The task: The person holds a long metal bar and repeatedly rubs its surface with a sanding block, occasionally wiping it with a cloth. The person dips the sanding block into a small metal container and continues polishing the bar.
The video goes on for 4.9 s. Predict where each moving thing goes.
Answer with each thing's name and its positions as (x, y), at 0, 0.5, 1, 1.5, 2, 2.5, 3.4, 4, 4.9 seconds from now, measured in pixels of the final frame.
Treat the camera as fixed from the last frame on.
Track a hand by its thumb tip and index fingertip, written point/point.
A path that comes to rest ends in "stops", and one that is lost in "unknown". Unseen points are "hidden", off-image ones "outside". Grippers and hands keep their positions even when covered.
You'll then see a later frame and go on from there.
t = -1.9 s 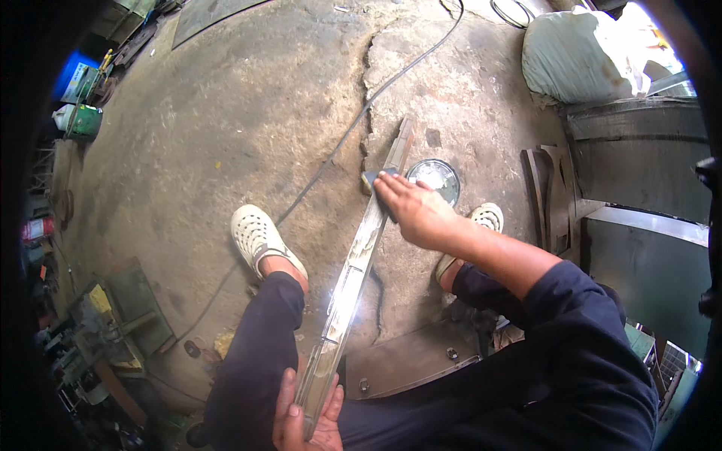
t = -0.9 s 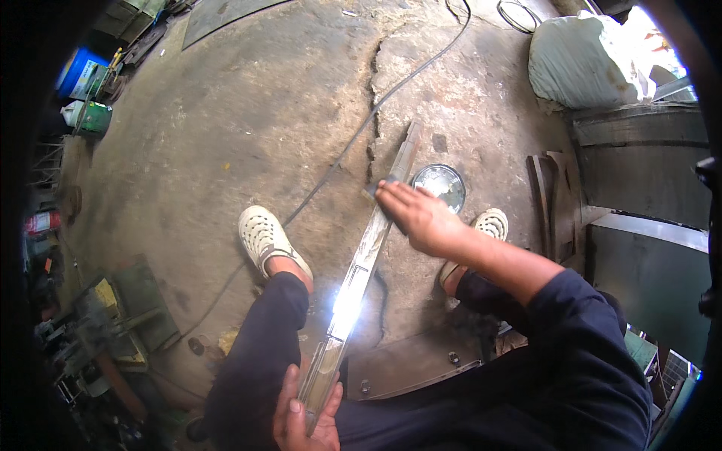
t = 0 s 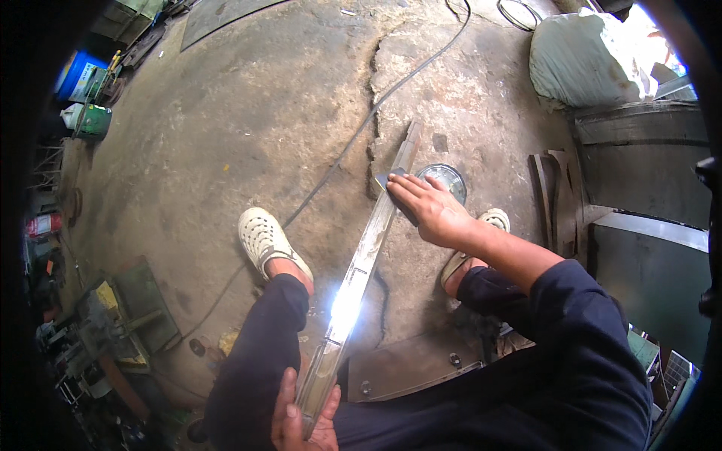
dark sanding block: (396, 189) (372, 212) (365, 222) (356, 239) (330, 282) (331, 284) (395, 169) (399, 187) (365, 219)
left hand: (283, 406)/(284, 369) (285, 408)/(285, 368) (276, 406)/(280, 366) (276, 405)/(281, 364) (273, 404)/(279, 362) (268, 406)/(281, 364) (266, 401)/(278, 360) (274, 395)/(286, 359) (267, 400)/(277, 363)
right hand: (425, 213)/(389, 181) (401, 232)/(366, 205) (401, 249)/(364, 227) (393, 267)/(356, 242) (375, 313)/(337, 293) (376, 299)/(339, 282) (415, 201)/(397, 163) (413, 214)/(401, 177) (398, 258)/(372, 217)

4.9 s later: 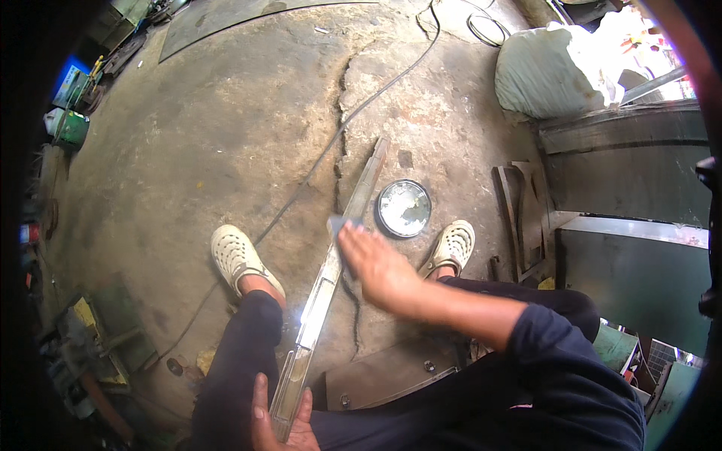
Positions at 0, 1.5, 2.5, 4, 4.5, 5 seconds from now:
long metal bar: (329, 273) (338, 271) (315, 319) (321, 358) (339, 347) (332, 354)
dark sanding block: (338, 232) (369, 189) (337, 272) (286, 414) (309, 388) (341, 328)
left hand: (252, 409)/(259, 373) (250, 403)/(263, 367) (220, 412)/(265, 359) (213, 427)/(276, 368) (218, 431)/(283, 371) (218, 434)/(290, 376)
right hand: (371, 269)/(345, 230) (383, 217)/(373, 182) (356, 298)/(330, 258) (326, 408)/(283, 394) (328, 387)/(295, 361) (346, 344)/(316, 316)

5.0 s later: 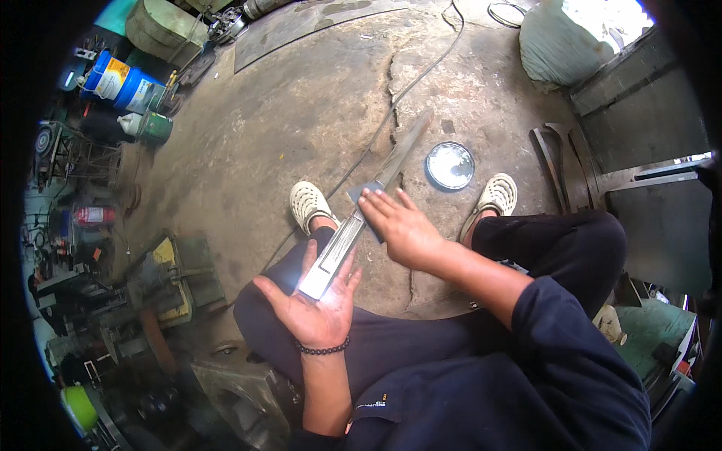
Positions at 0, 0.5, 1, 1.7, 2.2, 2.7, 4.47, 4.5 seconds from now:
long metal bar: (358, 216) (368, 203) (369, 193) (366, 190) (369, 185) (368, 188) (371, 202) (375, 203)
dark sanding block: (368, 202) (380, 177) (386, 160) (374, 165) (437, 179) (436, 191) stops
left hand: (254, 280)/(325, 234) (254, 282)/(315, 243) (257, 278)/(312, 250) (256, 274)/(306, 247) (249, 273)/(301, 246) (251, 264)/(299, 245) (254, 269)/(310, 240) (256, 269)/(312, 240)
right hand: (378, 237)/(355, 207) (393, 205)/(377, 176) (415, 182)/(385, 163) (401, 184)/(369, 169) (444, 197)/(436, 177) (454, 173)/(449, 146) (550, 353)/(547, 332) (545, 372)/(543, 349)

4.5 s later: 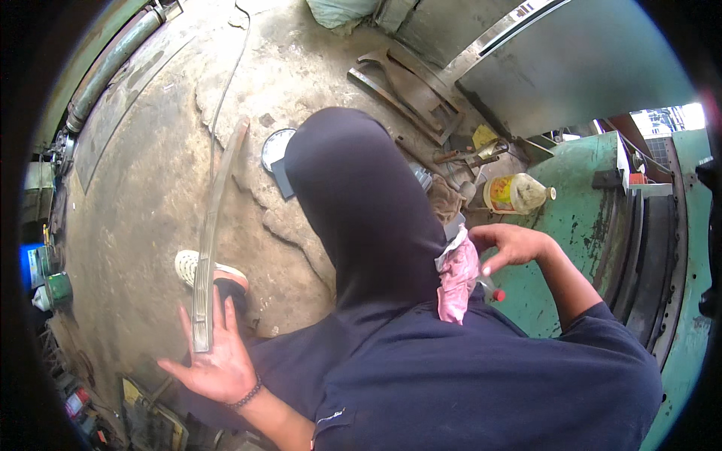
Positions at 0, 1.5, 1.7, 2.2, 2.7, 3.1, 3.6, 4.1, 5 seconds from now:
long metal bar: (209, 235) (200, 239) (200, 240) (197, 242) (200, 258) (202, 268) (204, 269) (203, 255) (205, 243)
pink and white cloth: (457, 276) (225, 146) (218, 171) (208, 281) (211, 351) (228, 202) (216, 192) (199, 316) (219, 178)
left hand: (157, 355)/(187, 300) (175, 352)/(191, 308) (175, 352)/(191, 307) (173, 364)/(181, 296) (179, 364)/(188, 306) (177, 364)/(186, 293) (180, 364)/(195, 297) (181, 361)/(193, 298) (176, 365)/(196, 307)
right hand: (478, 272)/(463, 252) (227, 152)/(229, 140) (222, 182)/(219, 165) (216, 304)/(197, 276) (222, 356)/(212, 351) (203, 169)/(206, 170) (216, 195)/(213, 182) (226, 324)/(202, 318) (238, 173)/(214, 178)

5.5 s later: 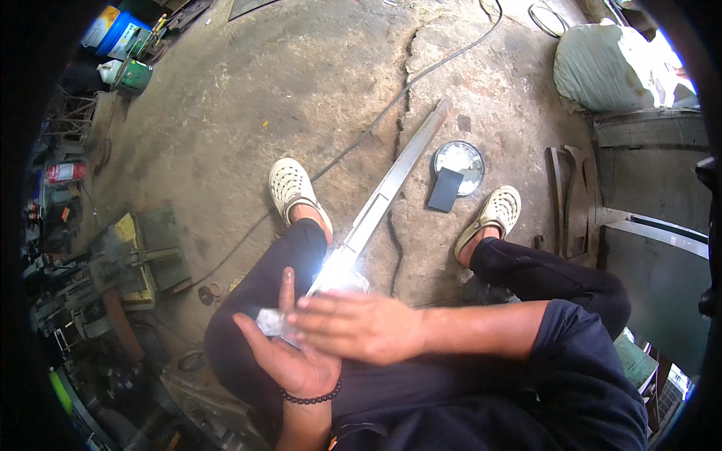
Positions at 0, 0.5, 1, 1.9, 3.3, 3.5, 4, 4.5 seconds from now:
long metal bar: (370, 219) (364, 221) (353, 240) (358, 232) (365, 226) (369, 210) (376, 201) (377, 200)
pink and white cloth: (282, 320) (314, 256) (350, 215) (321, 262) (391, 172) (337, 232) (427, 110) (444, 116)
right hand: (341, 348)/(301, 331) (352, 285)/(322, 270) (397, 224)/(362, 215) (377, 281)/(344, 265) (421, 193)/(392, 171) (379, 257)/(345, 241) (444, 138)/(420, 118) (456, 136)/(435, 124)

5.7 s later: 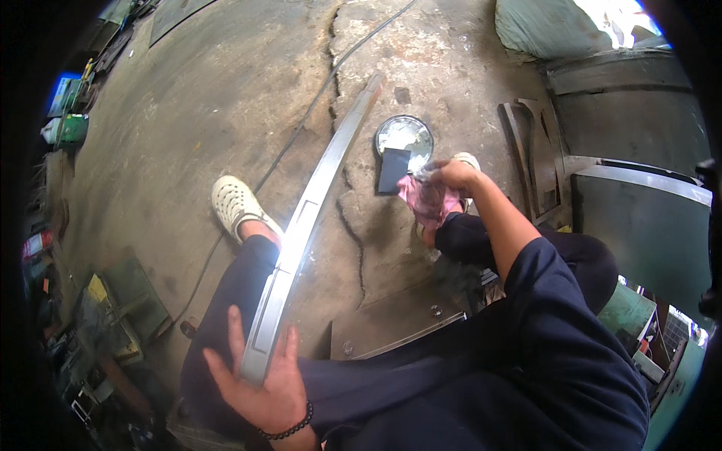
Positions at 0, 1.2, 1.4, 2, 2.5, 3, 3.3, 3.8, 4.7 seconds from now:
long metal bar: (305, 220) (306, 213) (304, 216) (306, 216) (304, 217) (306, 207) (308, 184) (294, 185) (295, 185)
dark sanding block: (393, 171) (388, 164) (393, 151) (405, 150) (433, 147) (398, 104) (336, 103) (332, 114) (321, 123)
pink and white cloth: (428, 195) (393, 227) stops
left hand: (199, 356)/(235, 308) (203, 363)/(230, 312) (203, 365)/(229, 311) (200, 362)/(229, 312) (203, 355)/(235, 306) (202, 354)/(226, 311) (186, 347)/(213, 318) (150, 342)/(186, 321) (152, 343)/(188, 323)
right hand: (428, 180)/(424, 173) (392, 192)/(390, 164) (407, 177)/(400, 151) (420, 161)/(414, 138) (446, 148)/(438, 144) (412, 122)/(392, 106) (379, 139)/(338, 126) (341, 167)/(307, 140) (347, 173)/(312, 160)

